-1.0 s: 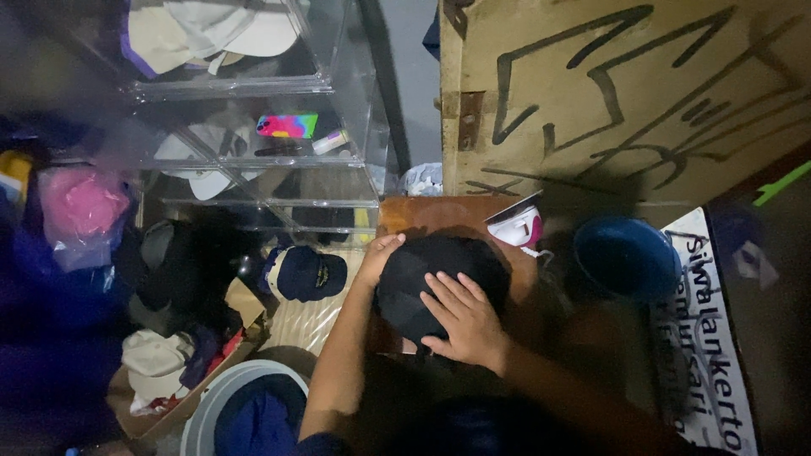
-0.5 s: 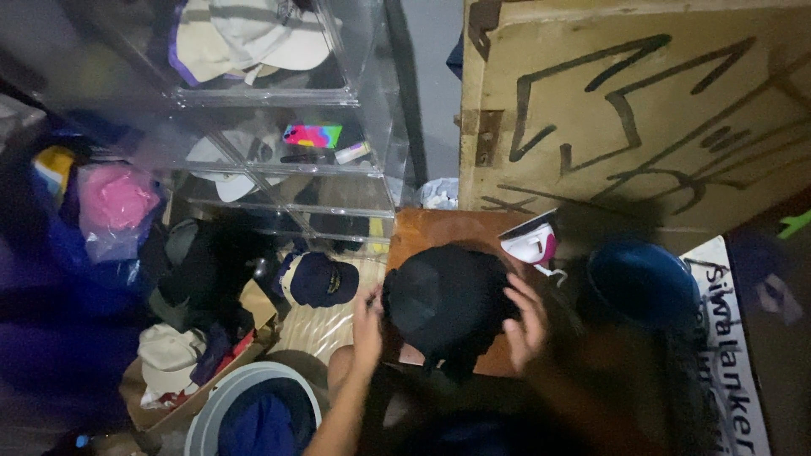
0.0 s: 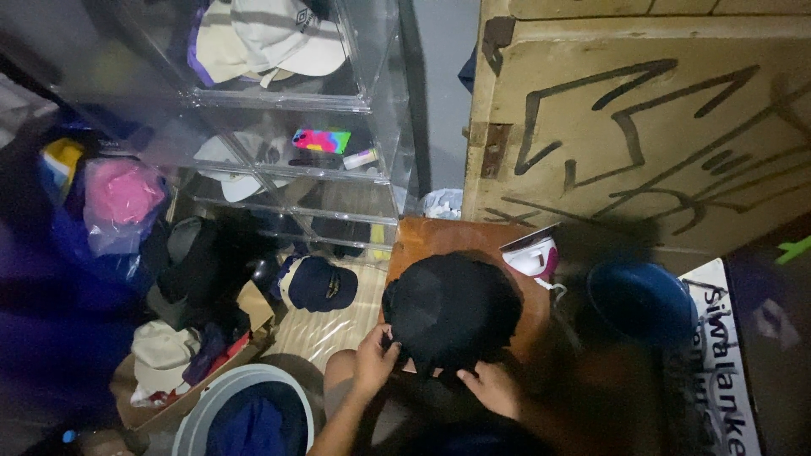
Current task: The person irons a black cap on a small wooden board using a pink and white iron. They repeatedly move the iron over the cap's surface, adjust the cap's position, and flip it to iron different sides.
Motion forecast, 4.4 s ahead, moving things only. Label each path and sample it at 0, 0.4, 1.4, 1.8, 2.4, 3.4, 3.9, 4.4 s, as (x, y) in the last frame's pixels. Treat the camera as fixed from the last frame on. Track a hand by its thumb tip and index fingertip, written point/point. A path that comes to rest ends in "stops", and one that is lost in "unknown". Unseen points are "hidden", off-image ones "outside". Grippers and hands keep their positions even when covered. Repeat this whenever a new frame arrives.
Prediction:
left hand: (395, 342)/(392, 334) (387, 340)/(390, 329) (381, 329)/(369, 308) (434, 374)/(419, 359) (408, 368)/(395, 345) (449, 306)/(428, 267) stops
right hand: (461, 371)/(477, 384) (474, 375)/(484, 380) (461, 371)/(490, 350) (457, 392)/(480, 391) (485, 387)/(492, 361) (529, 276)/(533, 276) (537, 298)/(539, 282) (522, 295)/(530, 292)

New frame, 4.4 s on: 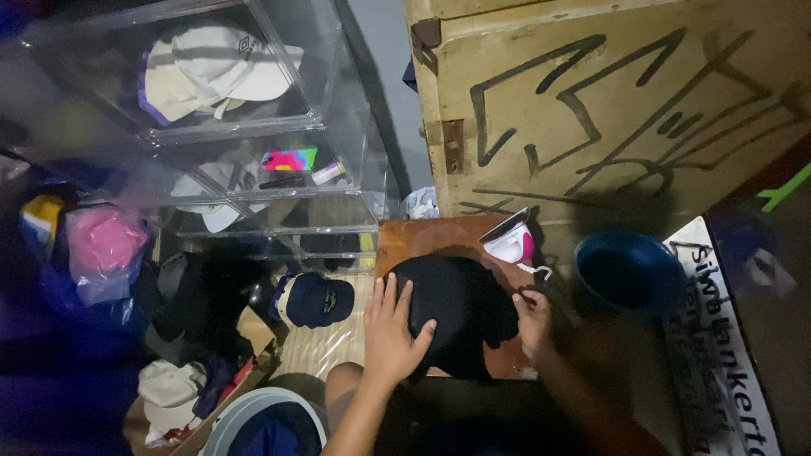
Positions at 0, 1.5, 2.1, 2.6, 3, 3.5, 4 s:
pink and white iron: (509, 241) (509, 241) (510, 243) (510, 241) (510, 240) (524, 231) (592, 200)
right hand: (516, 296)/(523, 291) (521, 272)/(537, 247) (525, 259)/(535, 236) (522, 257)/(533, 239) (524, 256)/(535, 237) (541, 241)/(553, 229) (613, 208)/(617, 174)

